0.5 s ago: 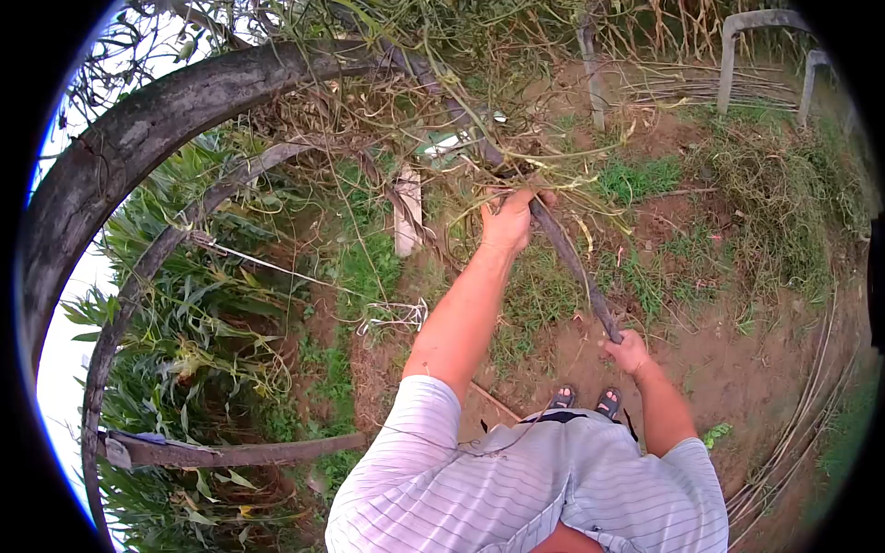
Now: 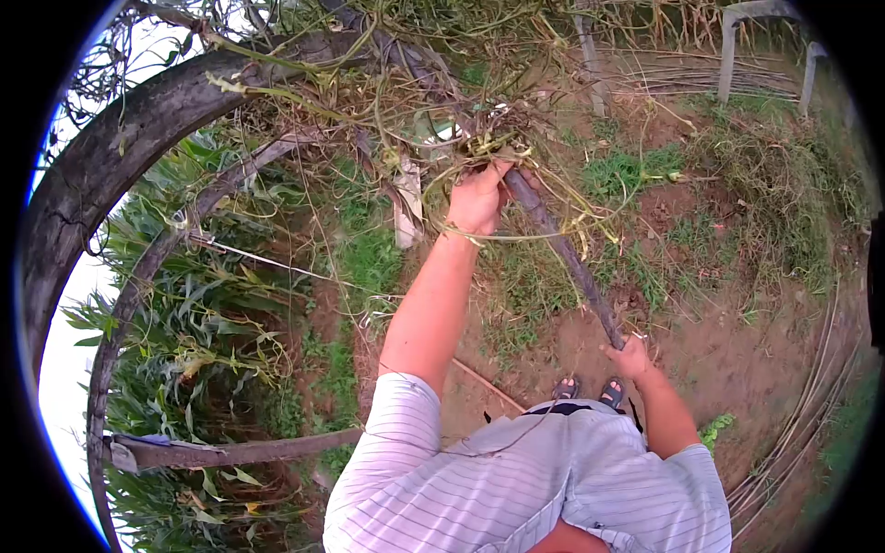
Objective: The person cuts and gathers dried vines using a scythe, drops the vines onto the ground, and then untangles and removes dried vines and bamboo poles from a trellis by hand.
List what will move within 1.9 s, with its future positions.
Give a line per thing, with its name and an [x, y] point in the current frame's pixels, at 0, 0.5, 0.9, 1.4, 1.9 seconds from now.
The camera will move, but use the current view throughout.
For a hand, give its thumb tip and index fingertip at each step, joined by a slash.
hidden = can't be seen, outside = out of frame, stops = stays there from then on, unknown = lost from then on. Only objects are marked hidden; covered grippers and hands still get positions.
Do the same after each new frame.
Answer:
dark bamboo pole: [531, 203] [506, 174] [486, 141] [421, 141] [432, 167]
tangle of dried vines: [491, 145] [416, 77] [380, 17] [346, 12] [332, 33]
left hand: [508, 155]/[520, 157] [443, 94]/[451, 94] [392, 47]/[405, 44] [352, 50]/[361, 44] [337, 52]/[348, 48]
right hand: [603, 349]/[614, 354] [607, 360]/[613, 363] [610, 351]/[619, 345] [538, 362]/[544, 373] [543, 383]/[559, 379]

